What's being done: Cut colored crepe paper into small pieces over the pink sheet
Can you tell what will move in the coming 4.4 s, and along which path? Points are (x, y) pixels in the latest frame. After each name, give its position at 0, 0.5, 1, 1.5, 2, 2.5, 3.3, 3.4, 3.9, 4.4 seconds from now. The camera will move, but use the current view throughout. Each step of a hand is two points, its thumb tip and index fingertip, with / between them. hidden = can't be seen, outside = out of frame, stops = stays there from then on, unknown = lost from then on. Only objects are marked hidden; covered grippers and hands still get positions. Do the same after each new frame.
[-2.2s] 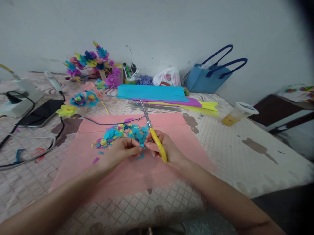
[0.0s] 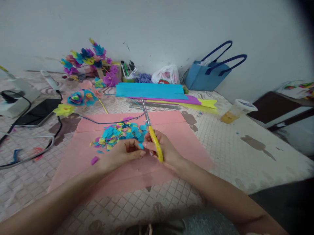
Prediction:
small blue crepe paper piece: (142, 146) (140, 145) (140, 146) (140, 148) (140, 150) (140, 145) (140, 145) (139, 145) (139, 144) (132, 135)
left hand: (147, 153)/(142, 153) (143, 148)/(137, 153) (143, 151)/(139, 152) (141, 147)/(137, 152) (142, 148)/(137, 153) (144, 149)/(137, 154) (142, 145)/(137, 149) (141, 142)/(136, 149) (142, 142)/(136, 149) (137, 139)/(132, 144)
right hand: (140, 145)/(147, 137) (142, 139)/(148, 139) (138, 148)/(146, 140) (141, 145)/(146, 140) (138, 150)/(146, 142) (140, 145)/(147, 139) (139, 147)/(146, 140) (139, 148)/(146, 140) (140, 147)/(145, 140) (147, 136)/(148, 144)

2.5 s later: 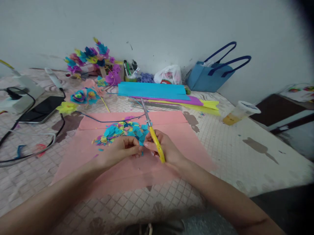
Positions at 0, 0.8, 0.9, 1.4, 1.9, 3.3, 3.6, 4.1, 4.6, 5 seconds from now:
scissors with yellow and red handles: (151, 128) (150, 129) (150, 129) (150, 129) (153, 130) (149, 144) (149, 144) (149, 144) (149, 145) (151, 135)
small blue crepe paper piece: (142, 144) (142, 144) (141, 144) (141, 143) (134, 134) (126, 127) (126, 128) (125, 127) (124, 127) (133, 134)
left hand: (145, 148)/(139, 153) (143, 144)/(139, 148) (142, 142)/(137, 148) (143, 141)/(138, 148) (139, 138)/(134, 143) (129, 129)/(124, 132) (129, 129)/(124, 133) (129, 129)/(123, 134) (129, 130)/(123, 133) (134, 136)/(130, 139)
right hand: (142, 145)/(149, 139) (141, 146)/(148, 139) (140, 147)/(148, 139) (141, 146)/(147, 139) (149, 136)/(150, 143) (150, 156)/(152, 155) (150, 157)/(152, 155) (150, 154)/(152, 155) (149, 153)/(152, 155) (145, 147)/(153, 150)

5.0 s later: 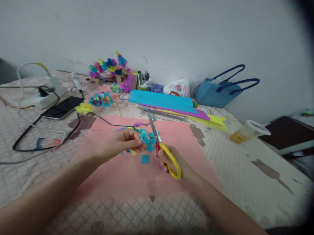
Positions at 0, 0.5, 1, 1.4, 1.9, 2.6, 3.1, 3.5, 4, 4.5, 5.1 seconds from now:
scissors with yellow and red handles: (160, 143) (164, 138) (165, 138) (164, 138) (166, 137) (167, 138) (167, 137) (164, 138) (155, 149) stops
small blue crepe paper piece: (143, 140) (150, 153) (151, 154) (151, 154) (150, 152) (151, 149) (151, 152) (150, 146) (137, 128) stops
left hand: (145, 142)/(140, 145) (152, 157)/(147, 159) (153, 158)/(149, 155) (147, 155)/(149, 154) (151, 149)/(148, 149) (155, 153)/(149, 157) (154, 154)/(148, 158) (151, 146)/(146, 151) (136, 127)/(133, 132) stops
right hand: (154, 154)/(159, 158) (152, 157)/(155, 152) (153, 156)/(156, 150) (153, 157)/(157, 151) (153, 154)/(157, 151) (152, 152)/(157, 150) (152, 153)/(156, 149) (156, 147)/(157, 152) (149, 157)/(157, 160) stops

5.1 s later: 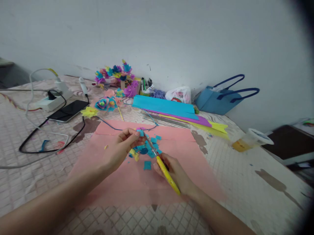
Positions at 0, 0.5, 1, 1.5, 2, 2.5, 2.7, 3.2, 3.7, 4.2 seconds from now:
scissors with yellow and red handles: (158, 156) (159, 156) (160, 157) (160, 158) (160, 159) (160, 159) (160, 159) (160, 159) (161, 153) (170, 145)
small blue crepe paper piece: (141, 133) (142, 134) (141, 134) (139, 135) (139, 136) (139, 137) (139, 137) (139, 136) (146, 142) (153, 154)
left hand: (141, 133)/(138, 138) (142, 133)/(138, 136) (142, 132)/(137, 137) (142, 134)/(136, 138) (141, 136)/(137, 140) (143, 136)/(137, 139) (143, 136)/(137, 139) (143, 136)/(135, 139) (147, 141)/(141, 145) (155, 155)/(149, 159)
right hand: (152, 166)/(157, 167) (157, 160)/(161, 167) (157, 166)/(163, 168) (158, 169)/(163, 170) (157, 170)/(165, 171) (157, 171)/(162, 171) (158, 170)/(161, 171) (157, 171)/(163, 171) (159, 160)/(159, 168) (155, 159)/(159, 155)

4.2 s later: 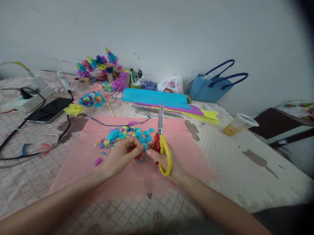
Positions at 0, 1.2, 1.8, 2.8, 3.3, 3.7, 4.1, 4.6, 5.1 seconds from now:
scissors with yellow and red handles: (161, 136) (155, 138) (159, 135) (158, 135) (153, 145) (152, 147) stops
small blue crepe paper piece: (145, 147) (145, 156) (145, 150) (146, 151) (137, 133) (130, 128) stops
left hand: (147, 147)/(141, 152) (147, 153)/(144, 155) (145, 146)/(144, 146) (149, 153)/(144, 156) (137, 134)/(132, 136) (132, 130)/(128, 133) stops
right hand: (146, 151)/(151, 147) (146, 158)/(149, 155) (148, 152)/(151, 147) (146, 152)/(152, 147) (146, 154)/(153, 156) unknown

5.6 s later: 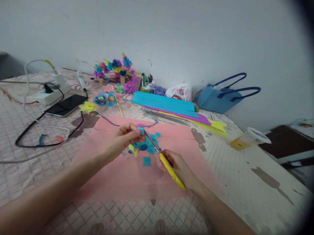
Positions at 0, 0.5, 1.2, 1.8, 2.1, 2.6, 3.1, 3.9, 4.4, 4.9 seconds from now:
scissors with yellow and red handles: (160, 153) (161, 154) (161, 156) (161, 156) (161, 157) (161, 157) (158, 155) (156, 154) (162, 148) (164, 144)
small blue crepe paper piece: (141, 131) (140, 132) (138, 134) (138, 136) (138, 135) (137, 135) (140, 130) (139, 131) (133, 127) hidden
left hand: (144, 131)/(139, 134) (143, 132)/(137, 134) (142, 136)/(136, 136) (139, 138)/(135, 137) (140, 137)/(134, 138) (140, 137)/(134, 137) (142, 132)/(138, 135) (142, 131)/(138, 136) (136, 131)/(132, 132) (128, 130)/(127, 133)
right hand: (155, 164)/(161, 165) (156, 164)/(161, 166) (158, 166)/(165, 168) (160, 167)/(168, 169) (160, 166)/(168, 169) (159, 165)/(167, 169) (151, 165)/(160, 168) (149, 165)/(160, 167) (158, 156)/(165, 163) (160, 151)/(165, 158)

